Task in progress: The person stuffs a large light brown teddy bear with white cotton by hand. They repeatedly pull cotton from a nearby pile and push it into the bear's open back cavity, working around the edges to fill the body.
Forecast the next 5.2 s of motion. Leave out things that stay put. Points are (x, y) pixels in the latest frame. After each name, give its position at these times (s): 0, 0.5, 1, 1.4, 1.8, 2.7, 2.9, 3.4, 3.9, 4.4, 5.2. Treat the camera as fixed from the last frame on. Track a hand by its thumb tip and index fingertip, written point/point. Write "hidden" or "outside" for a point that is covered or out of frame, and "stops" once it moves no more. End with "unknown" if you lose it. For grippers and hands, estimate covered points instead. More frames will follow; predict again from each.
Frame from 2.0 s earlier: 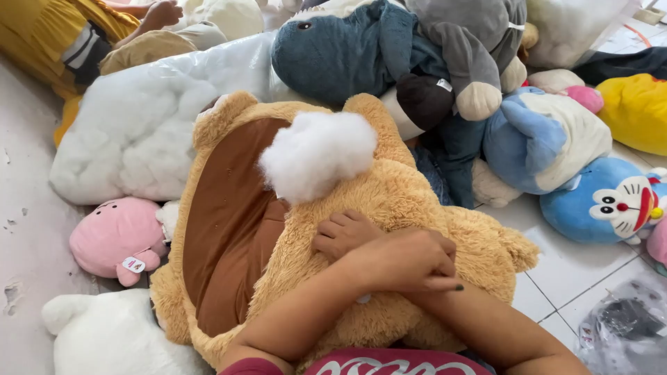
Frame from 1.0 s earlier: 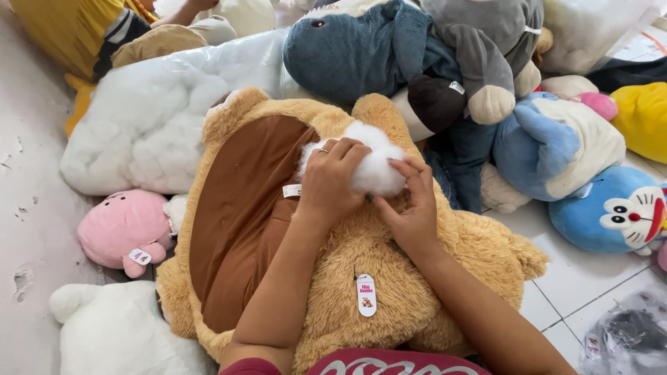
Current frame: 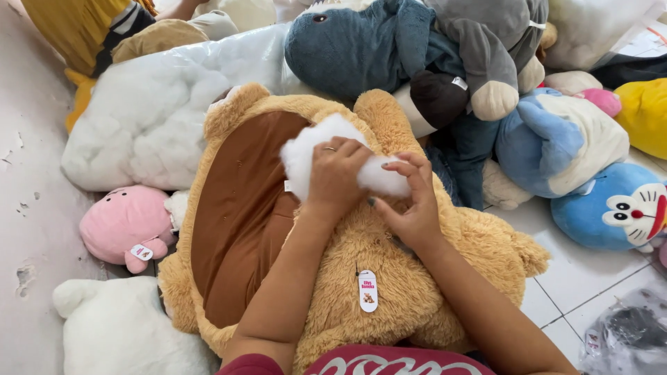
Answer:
large white cotton clump: (331, 156) (307, 136) (294, 140) (292, 132) stops
small white cotton tuft: hidden (413, 192) (487, 179) (501, 182) (433, 188) (408, 178) (401, 181) (402, 181) (403, 182) (393, 189) (373, 191)
left hand: (372, 183)/(368, 159) (340, 138)/(345, 140) (326, 154)/(334, 133) (355, 159)/(349, 111) (399, 169)/(415, 150) (407, 179)/(408, 163) (406, 182)/(407, 169) (394, 186)/(394, 174) (391, 191)/(393, 174) (400, 192)/(412, 192) (377, 174)/(376, 177)
right hand: (370, 199)/(383, 170) (395, 192)/(404, 192) (470, 175)/(491, 174) (507, 181)/(524, 169) (451, 190)/(437, 174) (424, 184)/(444, 147) (417, 180)/(423, 176) (444, 167)/(451, 166) (412, 189)/(431, 152) (420, 182)/(422, 171) (450, 166)/(457, 156)

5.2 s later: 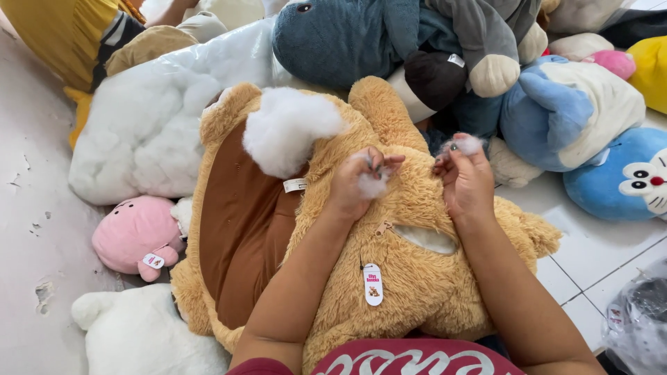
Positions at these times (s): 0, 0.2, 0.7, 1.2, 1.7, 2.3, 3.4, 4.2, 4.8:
small white cotton tuft: (370, 182) (369, 190) (390, 189) (379, 176) (375, 181) (375, 177) (377, 185) stops
tiny white cotton wad: (465, 146) (475, 148) (444, 148) (402, 158) (403, 162) (403, 164) (410, 171) (410, 165) (406, 171)
left hand: (373, 165)/(372, 169) (364, 154)/(363, 179) (419, 185)/(429, 171) (406, 166)/(406, 162) (402, 171)/(402, 169) (401, 168)/(392, 157) (405, 166)/(407, 163) (399, 171)/(401, 166) (399, 175)/(398, 168)
right hand: (450, 149)/(456, 138) (475, 156)/(466, 147) (456, 155)/(450, 151) (398, 179)/(402, 176) (404, 179)/(418, 144) (400, 178)/(400, 169) (405, 175)/(415, 153) (404, 176)/(411, 169) (402, 179)/(413, 152)

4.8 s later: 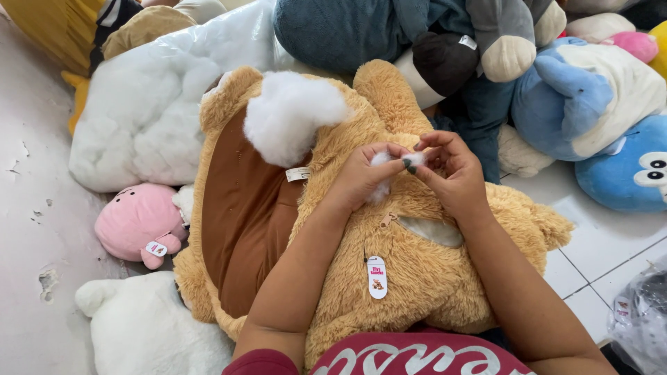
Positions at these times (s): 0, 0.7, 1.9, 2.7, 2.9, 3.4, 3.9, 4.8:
left hand: (407, 164)/(406, 157) (415, 164)/(415, 152) (421, 165)/(413, 153) (410, 158)/(411, 149) (411, 156)/(413, 149) (418, 167)/(415, 146) (406, 155)/(404, 150) (414, 162)/(412, 155)
right hand: (410, 168)/(422, 139) (419, 160)/(430, 158) (417, 159)/(417, 155) (412, 158)/(418, 158) (415, 158)/(420, 148) (426, 149)/(429, 151) (409, 173)/(419, 140) (407, 167)/(413, 156)

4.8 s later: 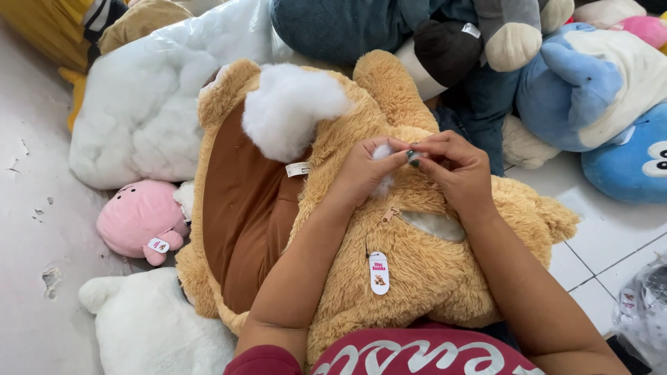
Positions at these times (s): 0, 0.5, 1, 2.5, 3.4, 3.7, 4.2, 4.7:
small white cotton tuft: (382, 167) (389, 166) (381, 170) (375, 166) (374, 153) (383, 158) (393, 149) (397, 155)
tiny white cotton wad: (414, 155) (423, 144) (415, 157) hidden hidden hidden hidden hidden
left hand: (415, 156)/(413, 148) (424, 165)/(421, 145) (413, 158)/(412, 147) (395, 134)/(397, 124) (361, 118)/(380, 112) (369, 125)/(381, 117) (401, 158)/(401, 133) (385, 142)/(394, 135)
right hand: (408, 161)/(414, 149) (427, 146)/(433, 146) (410, 163)/(424, 139) (431, 172)/(430, 177) (408, 200)/(401, 139) (371, 165)/(378, 152) (416, 142)/(410, 150) (416, 143)/(415, 145)

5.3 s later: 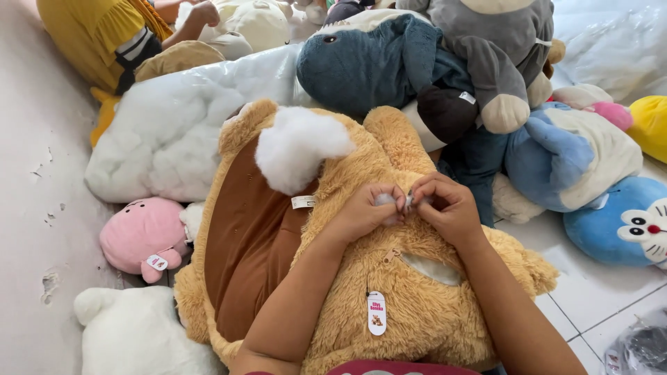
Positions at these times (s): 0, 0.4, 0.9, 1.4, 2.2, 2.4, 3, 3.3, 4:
small white cotton tuft: (386, 203) (364, 194) (395, 203) (384, 195) (387, 195) (382, 192) stops
tiny white cotton wad: hidden (430, 192) (427, 189) (415, 187) (412, 190) (409, 187) (411, 189) stops
left hand: (401, 210)/(405, 207) (383, 184)/(375, 189) (425, 207)/(419, 190) (408, 193)/(405, 187) stops
right hand: (413, 202)/(415, 205) (427, 194)/(425, 192) (433, 194)/(442, 174) (415, 203)/(420, 179) (415, 197)/(418, 191) (415, 199)/(414, 189) (414, 202)/(419, 178) (412, 202)/(414, 189) (412, 201)/(414, 194)

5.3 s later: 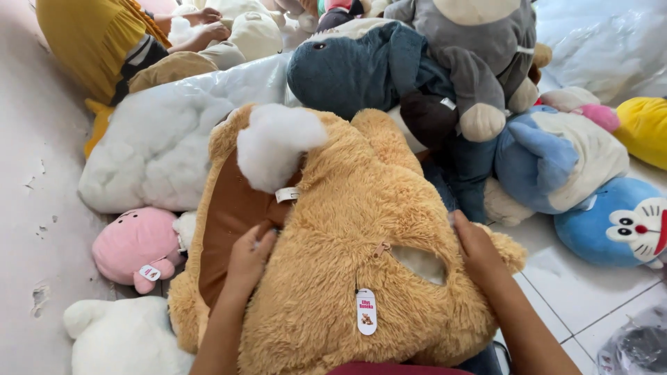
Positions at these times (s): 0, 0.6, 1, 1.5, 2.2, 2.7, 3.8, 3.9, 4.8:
large light brown teddy bear: (333, 234) (315, 218) (319, 219) (329, 210) (325, 235) (314, 228) (308, 233) stops
small white cotton tuft: (255, 245) (206, 203) (212, 207) (209, 212) (364, 137) (376, 174) (376, 232) (376, 231) (380, 237)
tiny white cotton wad: (451, 219) (442, 189) (441, 187) (454, 175) (430, 186) (416, 227) (408, 237) (409, 236) (408, 229)
left hand: (277, 231)/(278, 227) (234, 180)/(230, 203) (238, 193)/(220, 213) (232, 197)/(220, 219) (407, 123)/(392, 111) (401, 171)/(400, 170) (408, 237)/(409, 228) (406, 235)/(406, 227) (403, 241)/(411, 236)
right hand: (450, 230)/(444, 211) (444, 198)/(441, 183) (446, 203)/(444, 192) (463, 183)/(469, 186) (438, 194)/(434, 192) (419, 236)/(415, 231) (410, 244)/(409, 230) (409, 243)/(415, 216) (405, 235)/(408, 235)

